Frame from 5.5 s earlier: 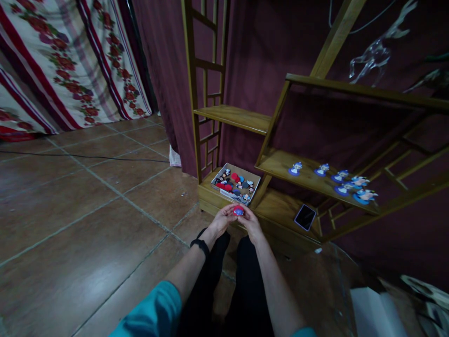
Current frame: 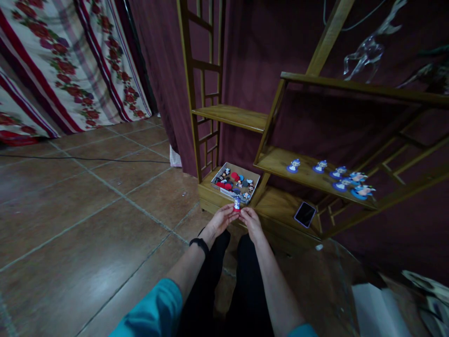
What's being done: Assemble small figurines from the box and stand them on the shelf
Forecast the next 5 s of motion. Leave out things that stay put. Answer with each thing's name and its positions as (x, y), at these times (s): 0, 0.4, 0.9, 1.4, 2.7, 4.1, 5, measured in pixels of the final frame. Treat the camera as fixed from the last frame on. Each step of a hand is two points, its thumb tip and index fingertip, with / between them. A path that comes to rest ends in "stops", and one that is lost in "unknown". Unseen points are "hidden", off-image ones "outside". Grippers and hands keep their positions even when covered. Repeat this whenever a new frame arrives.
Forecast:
right hand: (243, 211)/(243, 211) (243, 211)/(243, 211) (243, 211)/(242, 211) (240, 213)/(239, 207) (238, 212)/(239, 204) stops

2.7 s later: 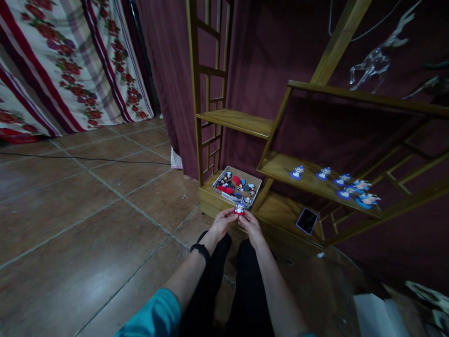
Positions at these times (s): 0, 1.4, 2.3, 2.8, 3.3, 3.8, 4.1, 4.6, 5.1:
right hand: (240, 217)/(241, 209) (243, 212)/(242, 206) (244, 212)/(243, 208) (243, 211)/(243, 208) (246, 210)/(244, 205) (247, 209)/(244, 206) (246, 210)/(245, 209) (247, 209)/(245, 208) (245, 212)/(244, 206)

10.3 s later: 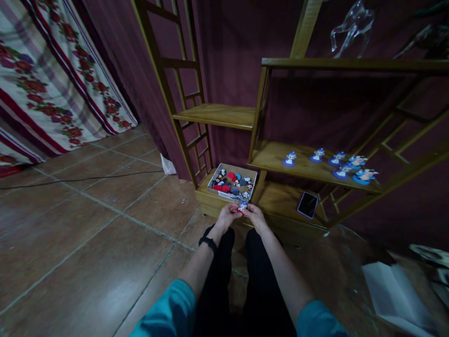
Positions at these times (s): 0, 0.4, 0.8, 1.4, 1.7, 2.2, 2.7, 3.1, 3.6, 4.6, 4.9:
left hand: (243, 216)/(238, 208) (243, 217)/(238, 209) (241, 214)/(238, 207) (240, 212)/(238, 206) (241, 213)/(239, 205) (240, 211)/(241, 205) (240, 208)/(241, 207) (237, 206)/(239, 208) (238, 212)/(239, 207) (240, 216)/(240, 209) (242, 215)/(242, 208)

